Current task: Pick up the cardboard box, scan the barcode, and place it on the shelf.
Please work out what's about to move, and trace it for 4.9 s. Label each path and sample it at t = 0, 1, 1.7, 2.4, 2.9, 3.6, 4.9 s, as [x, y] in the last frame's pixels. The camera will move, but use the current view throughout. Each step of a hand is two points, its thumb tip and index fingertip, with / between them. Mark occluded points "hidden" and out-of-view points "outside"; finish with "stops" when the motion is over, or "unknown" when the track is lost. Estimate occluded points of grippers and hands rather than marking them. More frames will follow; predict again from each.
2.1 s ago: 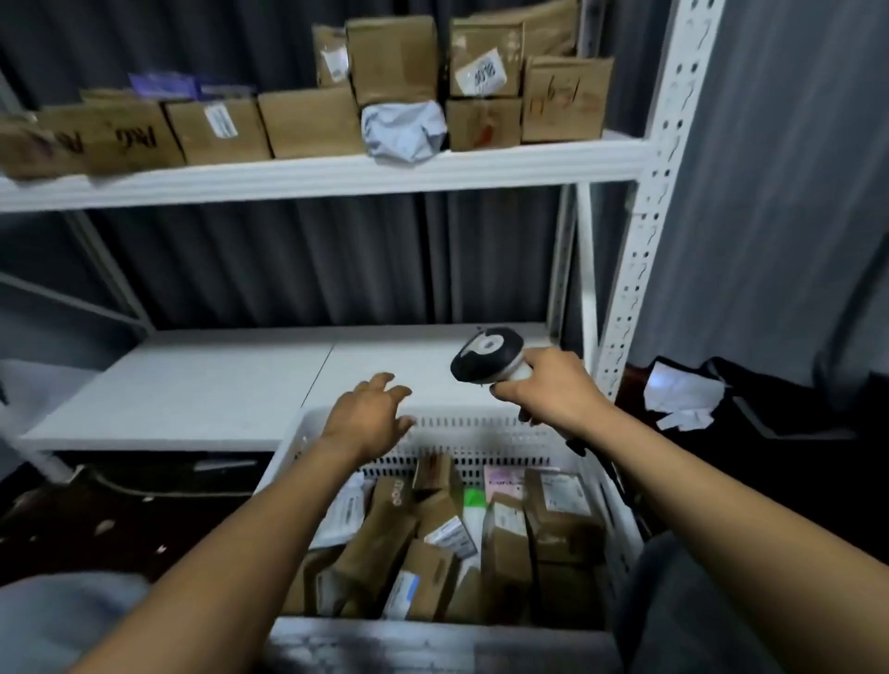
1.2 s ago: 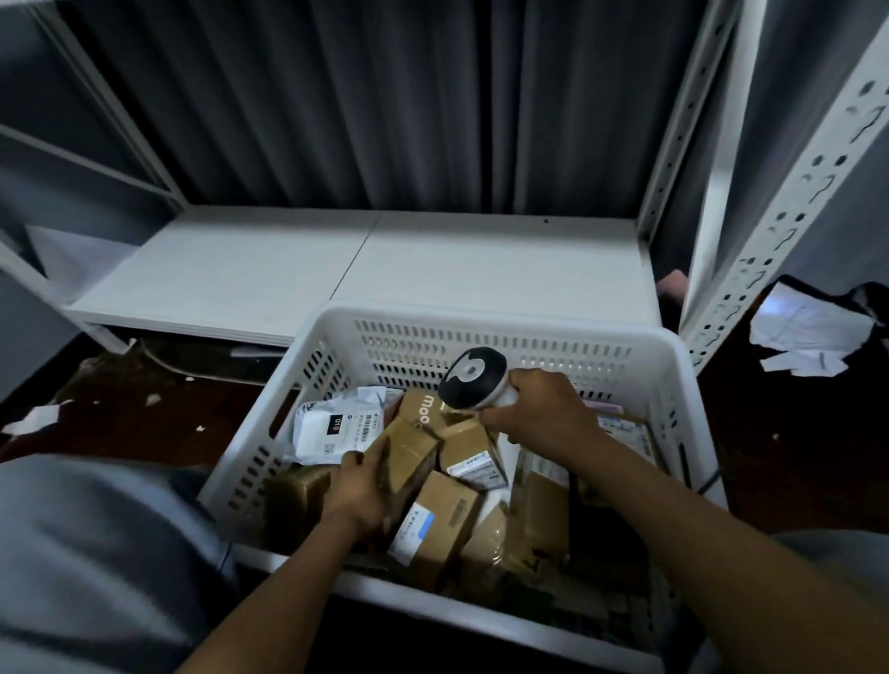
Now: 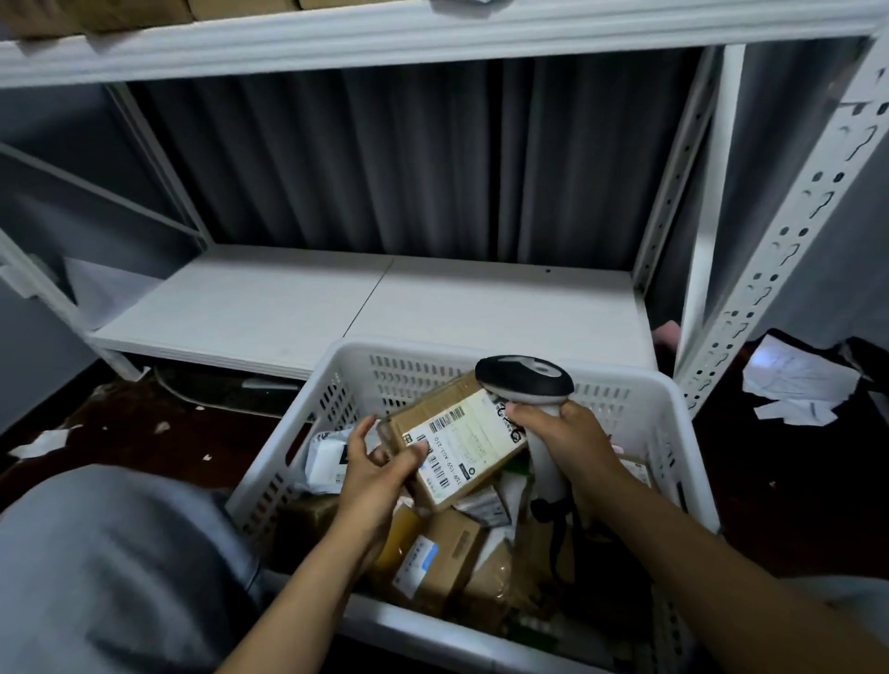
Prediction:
handheld barcode scanner: [533, 395] [540, 392] [567, 373] [510, 85] outside outside [601, 134]
cardboard box with large white shipping label: [451, 438] [404, 434] [444, 398] [298, 128] outside outside outside
left hand: [423, 452]/[389, 415] [405, 470]/[330, 413] [423, 410]/[385, 399] [419, 201]/[250, 102] outside outside [419, 186]/[409, 118]
right hand: [505, 407]/[504, 406] [527, 412]/[544, 441] [535, 388]/[535, 380] [430, 114]/[454, 106] outside outside [564, 180]/[577, 190]

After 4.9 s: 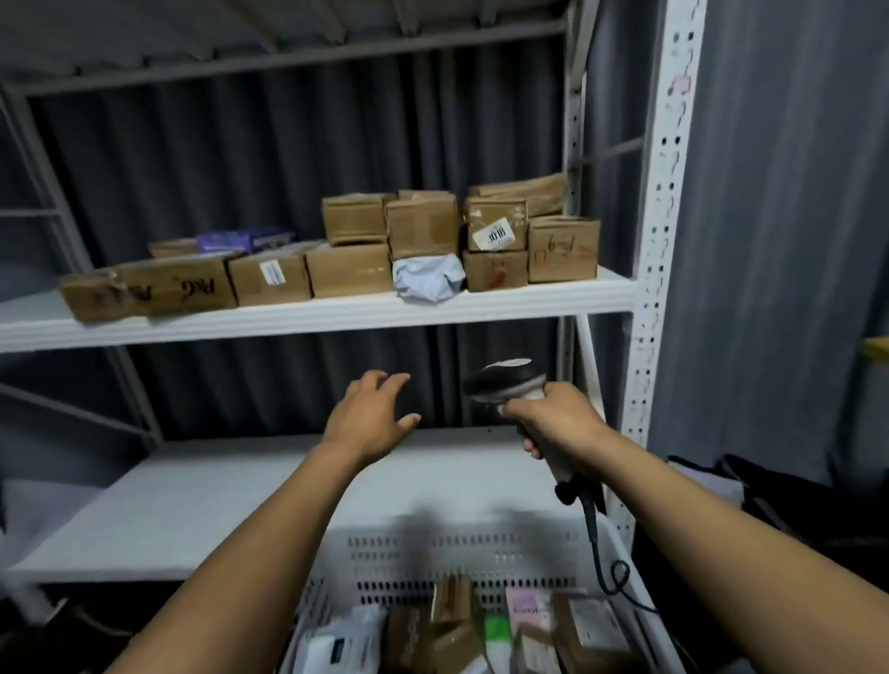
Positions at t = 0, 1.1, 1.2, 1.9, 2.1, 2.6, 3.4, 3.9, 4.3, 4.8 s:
handheld barcode scanner: [517, 391] [527, 581] [545, 576] [597, 577] [586, 568] [593, 530] [592, 528] [568, 537] stops
long narrow cardboard box: [536, 653] [536, 653] [536, 653] [564, 662] [556, 621] [533, 577] [532, 582] [467, 599] [470, 596] [470, 591]
left hand: [416, 412]/[403, 370] outside/[459, 660] outside/[485, 668] outside [525, 666]/[510, 643] [475, 602]/[455, 565] [477, 602]/[438, 576] [420, 616]/[395, 613] [421, 611]/[399, 608] [414, 596]/[391, 605]
right hand: [504, 413]/[511, 417] [523, 604]/[535, 615] [545, 596]/[555, 609] [587, 592]/[596, 604] [576, 586]/[580, 593] [576, 543]/[572, 538] [573, 533]/[571, 531] [562, 557]/[567, 571] stops

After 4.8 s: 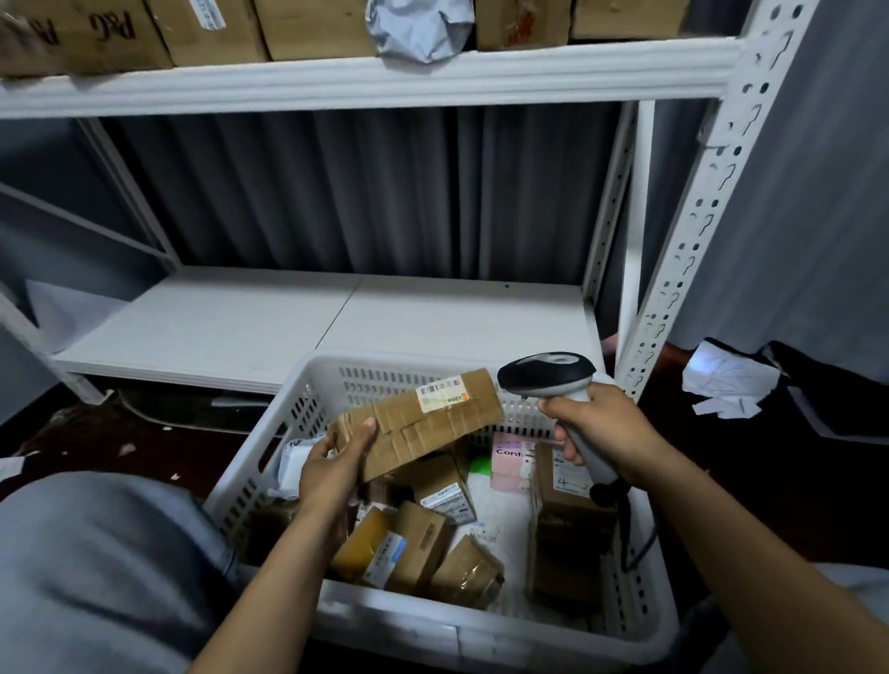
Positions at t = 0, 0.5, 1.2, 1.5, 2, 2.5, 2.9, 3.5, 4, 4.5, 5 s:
handheld barcode scanner: [554, 384] [465, 321] outside outside outside outside outside [414, 116] [534, 393] [512, 429] [527, 429]
long narrow cardboard box: [417, 421] [365, 348] outside outside outside outside outside outside stops
small cardboard box with scribbled label: [439, 491] [439, 491] [439, 491] [439, 491] [439, 491] [439, 491] [439, 491] [439, 491] [439, 491] [453, 486] [455, 481]
left hand: [371, 420]/[354, 426] [292, 339]/[271, 333] outside outside outside outside outside [334, 201]/[335, 164] [431, 442]/[439, 420] [448, 487]/[442, 445] [456, 490]/[432, 445]
right hand: [542, 405]/[549, 415] [444, 348]/[456, 340] outside outside outside outside outside [395, 147]/[413, 159] [519, 415]/[536, 418] [511, 448]/[524, 461] [520, 447]/[529, 457]

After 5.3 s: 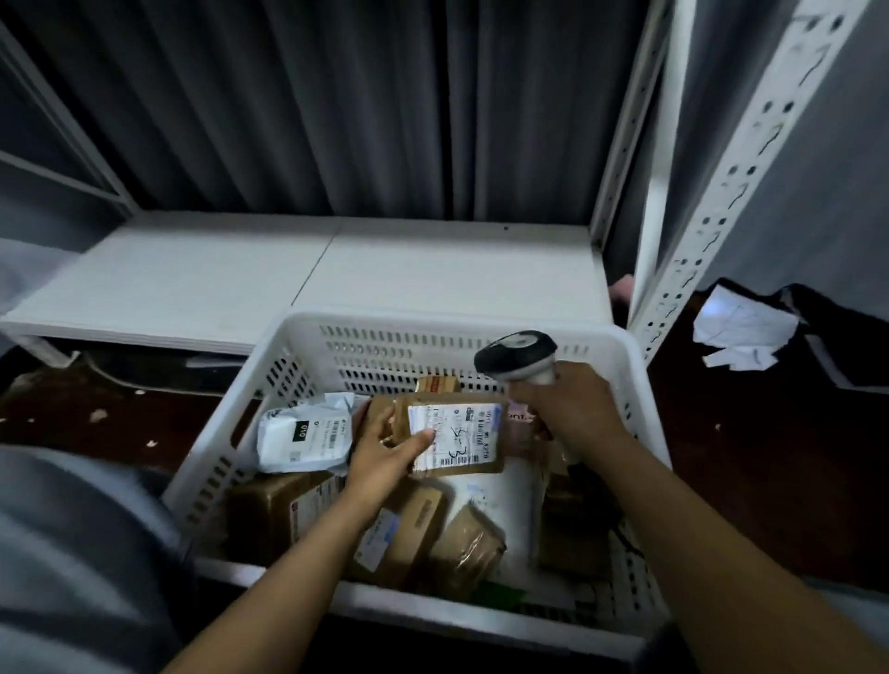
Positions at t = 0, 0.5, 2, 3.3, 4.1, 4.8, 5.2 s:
handheld barcode scanner: [522, 363] [500, 383] [461, 363] outside outside outside outside
small cardboard box with scribbled label: [450, 434] [403, 410] [311, 374] outside outside outside outside
left hand: [431, 430]/[398, 401] [376, 437]/[351, 390] [285, 403]/[249, 366] outside outside outside outside
right hand: [506, 383]/[517, 392] [467, 412]/[479, 406] [442, 396]/[447, 395] outside outside outside outside

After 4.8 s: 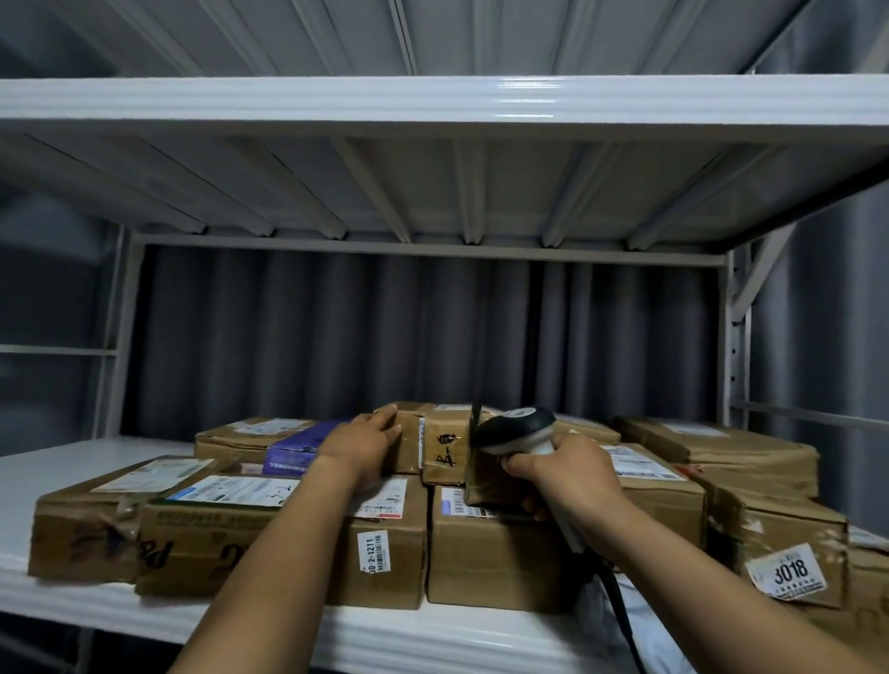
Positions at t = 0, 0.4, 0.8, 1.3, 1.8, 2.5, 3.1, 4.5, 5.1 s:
handheld barcode scanner: [518, 439] [545, 448] [661, 608] hidden outside outside outside outside outside
left hand: [387, 468]/[404, 417] [383, 473]/[400, 420] [462, 626]/[452, 532] outside outside outside unknown
right hand: [503, 459]/[514, 462] [528, 467]/[538, 477] [641, 662]/[651, 672] unknown

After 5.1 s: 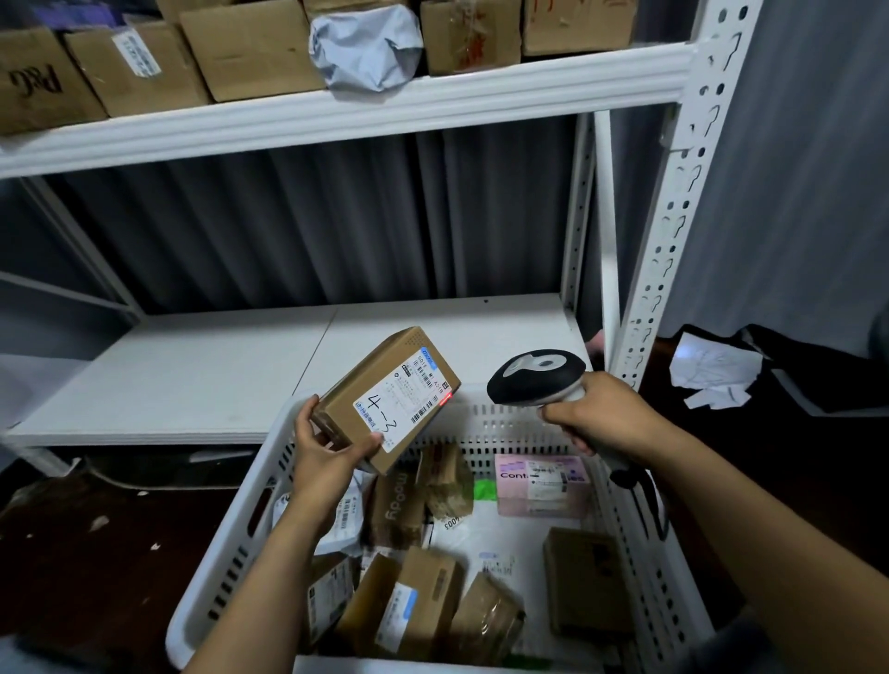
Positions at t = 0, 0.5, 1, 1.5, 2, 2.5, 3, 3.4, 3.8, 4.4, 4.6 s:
handheld barcode scanner: [545, 385] [543, 381] [551, 344] [459, 273] [114, 108] outside outside outside outside [353, 136] [434, 304]
cardboard box with label marked 4-3: [389, 399] [395, 398] [417, 379] [322, 325] outside outside outside outside outside outside outside
left hand: [381, 440]/[323, 394] [382, 441]/[325, 394] [384, 387]/[359, 382] [293, 360]/[236, 302] outside outside outside outside outside [248, 198]/[210, 149] [331, 326]/[303, 284]
right hand: [542, 413]/[552, 419] [540, 408]/[548, 416] [521, 363]/[526, 345] [409, 285]/[430, 268] [6, 129]/[127, 138] outside outside outside outside [353, 177]/[368, 189] [435, 333]/[451, 332]

